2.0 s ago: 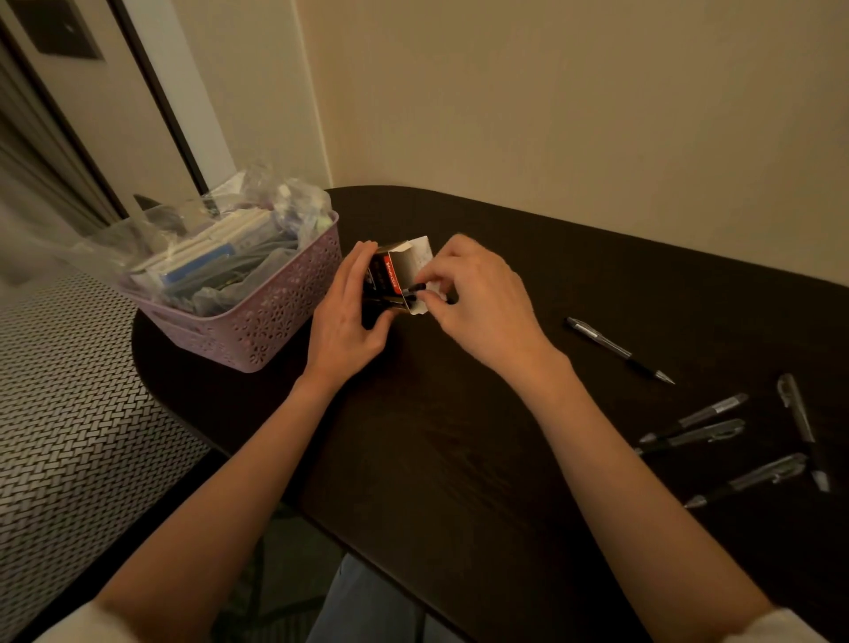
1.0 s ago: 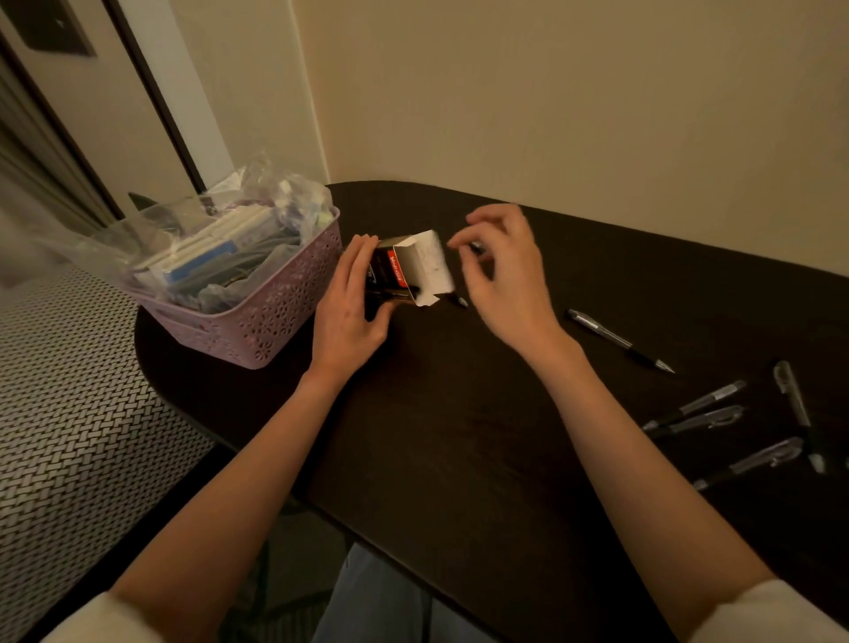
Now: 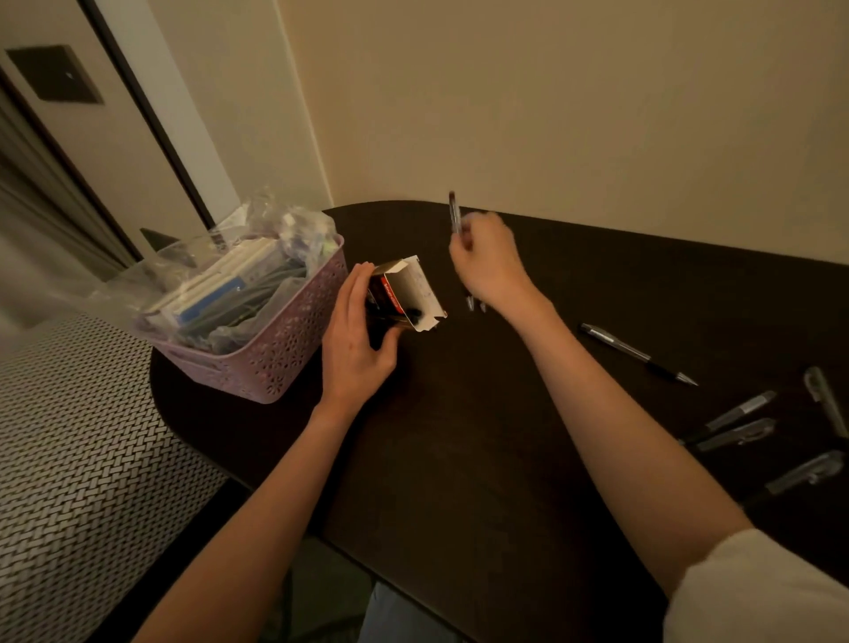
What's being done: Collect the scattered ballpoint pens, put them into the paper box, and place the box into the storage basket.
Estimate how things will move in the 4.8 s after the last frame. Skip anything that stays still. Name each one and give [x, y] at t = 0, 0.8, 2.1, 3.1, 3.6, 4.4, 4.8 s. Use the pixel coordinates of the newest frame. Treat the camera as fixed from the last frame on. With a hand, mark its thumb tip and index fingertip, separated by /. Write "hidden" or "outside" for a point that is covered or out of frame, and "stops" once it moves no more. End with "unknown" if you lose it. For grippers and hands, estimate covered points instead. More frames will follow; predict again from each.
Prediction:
small black paper pen box: [401, 296] [400, 292] [398, 291] [372, 277] [387, 286] [396, 294] [397, 300]
black and clear ballpoint pen: [463, 247] [432, 286] [428, 288] hidden hidden hidden hidden
black and clear ballpoint pen: hidden hidden hidden [429, 299] [447, 269] [485, 203] [441, 233]
left hand: [397, 325]/[365, 266] [408, 325]/[370, 267] [414, 322]/[379, 264] [396, 308]/[347, 260] [402, 315]/[359, 259] [409, 318]/[374, 262] [409, 321]/[376, 265]
right hand: [454, 233]/[451, 234] [429, 291]/[416, 273] [435, 293]/[430, 278] [467, 245]/[463, 243] [422, 287]/[430, 278] [474, 205]/[510, 103] [434, 246]/[441, 157]

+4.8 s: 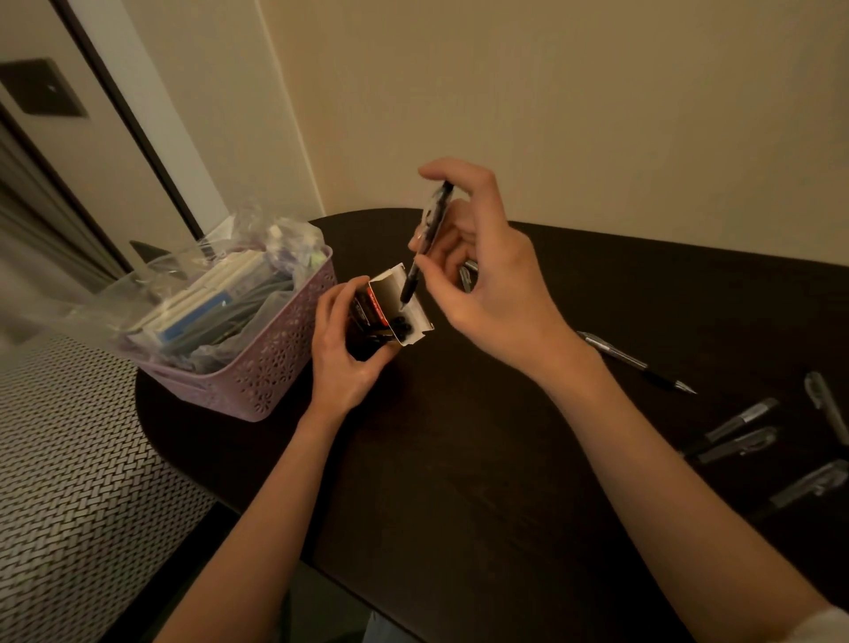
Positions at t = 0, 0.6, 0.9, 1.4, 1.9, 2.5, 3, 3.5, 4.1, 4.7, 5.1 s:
small black paper pen box: [386, 312] [376, 305] [381, 306] [372, 297] [367, 292] [378, 297] [377, 298] [378, 298] [379, 296] [382, 298] [384, 302]
black and clear ballpoint pen: [426, 245] [390, 294] [392, 310] hidden hidden hidden hidden hidden hidden hidden hidden
black and clear ballpoint pen: [416, 331] [416, 331] [416, 331] [416, 331] [436, 277] [453, 229] [389, 255] hidden hidden hidden hidden
black and clear ballpoint pen: [467, 281] [467, 281] [467, 281] [467, 281] [467, 281] [467, 281] hidden hidden [464, 282] [442, 202] [403, 258]
left hand: [399, 333]/[364, 276] [395, 329]/[358, 274] [396, 332]/[362, 273] [391, 326]/[347, 272] [384, 322]/[337, 271] [391, 326]/[352, 271] [392, 326]/[353, 270] [394, 326]/[353, 267] [393, 325]/[353, 268] [397, 327]/[358, 266] [398, 328]/[360, 269]
right hand: [419, 258]/[423, 168] [400, 292]/[387, 276] [397, 309]/[402, 301] [408, 277]/[402, 272] [395, 315]/[401, 300] [442, 249]/[449, 233] [389, 262]/[386, 252] [417, 252]/[408, 245] [458, 296]/[468, 273] [421, 221]/[433, 194] [393, 265]/[385, 251]

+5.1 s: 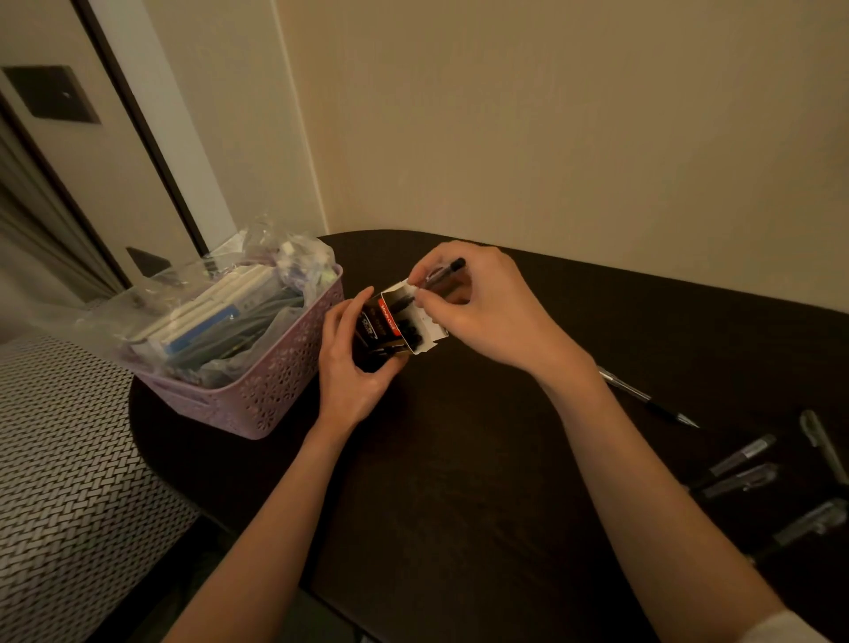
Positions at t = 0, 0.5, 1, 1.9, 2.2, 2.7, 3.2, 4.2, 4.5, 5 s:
small black paper pen box: [395, 323] [396, 321] [397, 318] [416, 348] [441, 361] [447, 360] [444, 358] [453, 371] [458, 364] [468, 368]
black and clear ballpoint pen: [492, 299] [492, 299] [492, 299] [559, 276] [535, 329] [504, 355] [500, 356] hidden hidden hidden
left hand: [409, 350]/[373, 290] [408, 348]/[372, 290] [406, 349]/[370, 290] [429, 378]/[397, 314] [453, 398]/[424, 326] [458, 400]/[430, 324] [459, 398]/[428, 322] [467, 406]/[444, 331] [468, 403]/[440, 327] [472, 407]/[453, 335]
right hand: [413, 289]/[406, 275] [429, 290]/[423, 283] [488, 296]/[494, 276] [535, 272]/[538, 257] [512, 329]/[504, 316] [498, 349]/[491, 330] [496, 350]/[481, 327] [482, 369]/[481, 360] [522, 311]/[513, 313] [587, 374]/[593, 359]

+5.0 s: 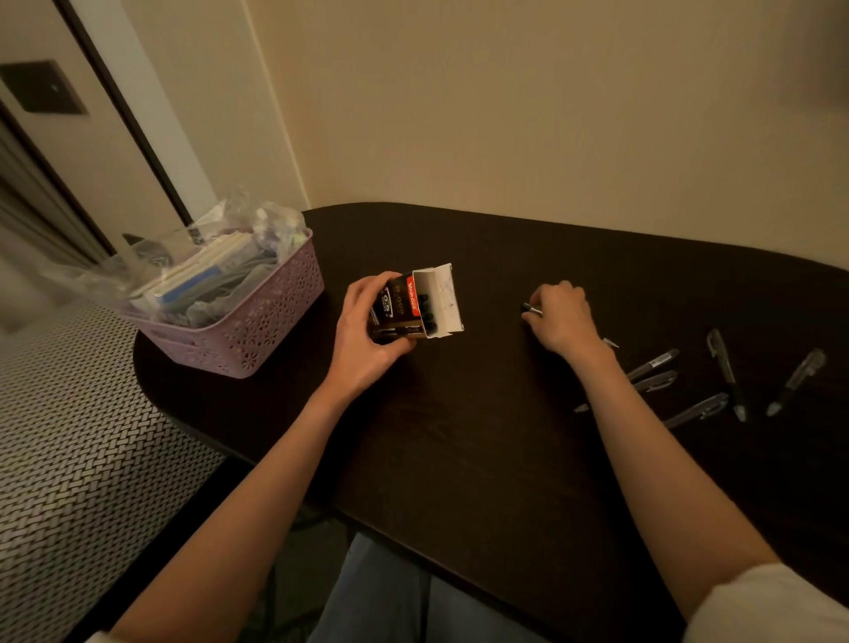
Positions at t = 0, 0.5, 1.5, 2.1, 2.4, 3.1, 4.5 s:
small black paper pen box: [414, 304] [396, 289] [391, 294] [394, 294] [399, 299] [411, 301] [454, 310]
black and clear ballpoint pen: [568, 325] [480, 239] [403, 267] [408, 270] hidden hidden hidden
black and clear ballpoint pen: [639, 370] [639, 370] [639, 370] [639, 370] [639, 370] [639, 370] [569, 287]
left hand: [418, 336]/[400, 276] [398, 331]/[378, 268] [407, 330]/[383, 272] [407, 330]/[384, 272] [409, 332]/[388, 274] [415, 337]/[396, 273] [456, 349]/[439, 281]
right hand: [528, 312]/[536, 300] [487, 185]/[486, 177] [404, 274]/[408, 260] [411, 275]/[416, 261] [403, 285]/[403, 275] [481, 251]/[471, 241] [570, 294]/[561, 276]

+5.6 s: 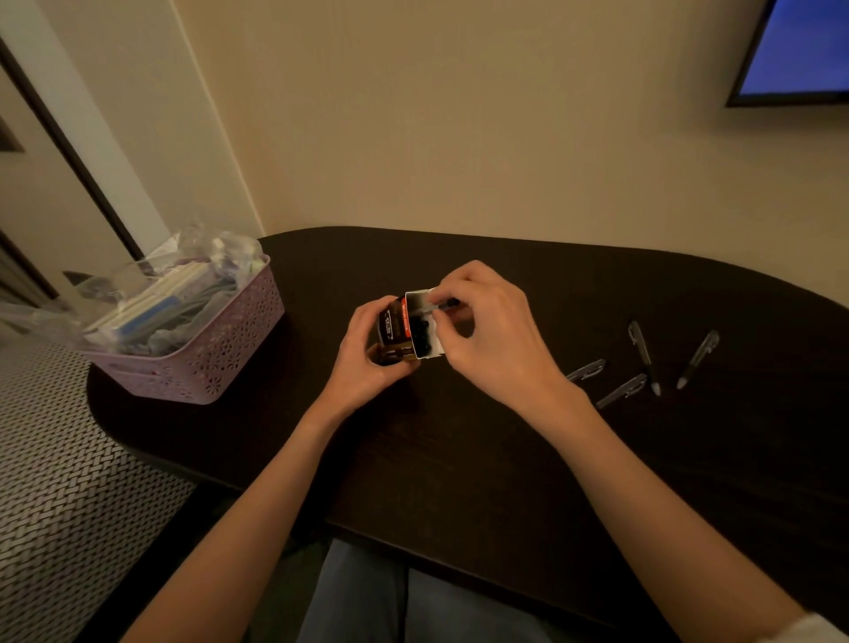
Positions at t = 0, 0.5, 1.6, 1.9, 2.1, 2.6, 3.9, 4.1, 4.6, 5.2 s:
small black paper pen box: [407, 326] [407, 325] [415, 325] [414, 325] [410, 321] [413, 324] [415, 328] [413, 328] [424, 327] [410, 322]
black and clear ballpoint pen: [442, 306] [420, 309] hidden hidden hidden hidden hidden hidden hidden hidden
black and clear ballpoint pen: [574, 375] [574, 375] [574, 375] [548, 378] [512, 316] [456, 305] hidden hidden hidden hidden
black and clear ballpoint pen: [609, 398] [609, 398] [609, 398] [609, 398] [609, 398] [609, 398] [609, 398] [609, 398] [609, 398] [522, 327]
right hand: [431, 312]/[424, 294] [421, 310]/[414, 291] [573, 378]/[547, 355] [549, 376]/[536, 368] [514, 321]/[508, 311] [447, 302]/[440, 292] [433, 309]/[431, 302] [435, 309]/[429, 300] [579, 399]/[551, 378] [508, 328]/[502, 313]

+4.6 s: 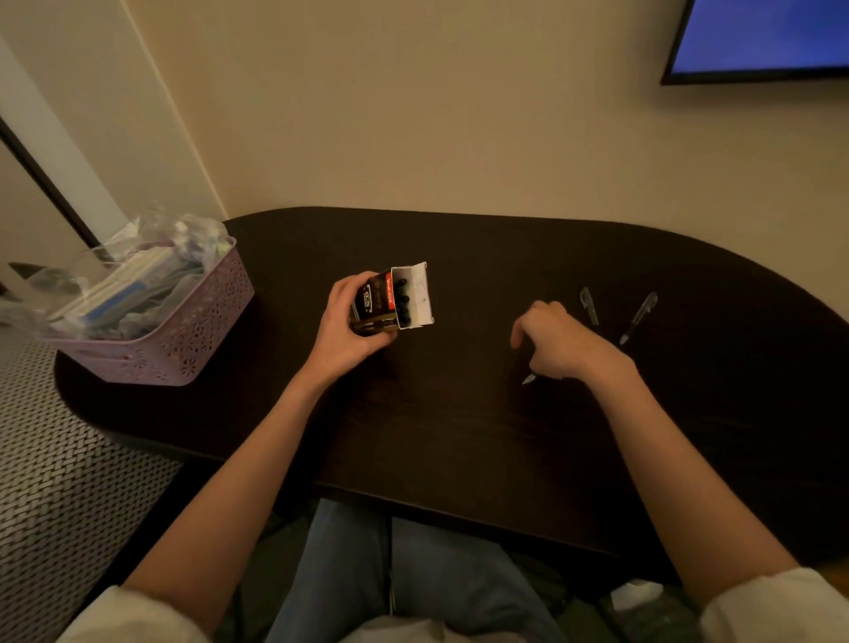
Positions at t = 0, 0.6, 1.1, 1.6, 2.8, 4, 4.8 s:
small black paper pen box: [391, 300] [377, 296] [373, 295] [373, 298] [366, 297] [378, 292] [378, 289]
black and clear ballpoint pen: [536, 377] [467, 288] [367, 249] [343, 246] hidden hidden hidden
black and clear ballpoint pen: [592, 316] [592, 316] [592, 316] [592, 316] [592, 316] [592, 316] [474, 295]
left hand: [394, 333]/[378, 276] [385, 331]/[362, 273] [382, 330]/[358, 272] [384, 332]/[361, 273] [380, 328]/[357, 274] [383, 326]/[361, 272] [383, 325]/[364, 270]
right hand: [533, 357]/[508, 341] [468, 296]/[461, 283] [411, 276]/[415, 266] [383, 261]/[388, 255] [384, 281]/[380, 269] [480, 273]/[485, 235] [467, 267]/[459, 248]

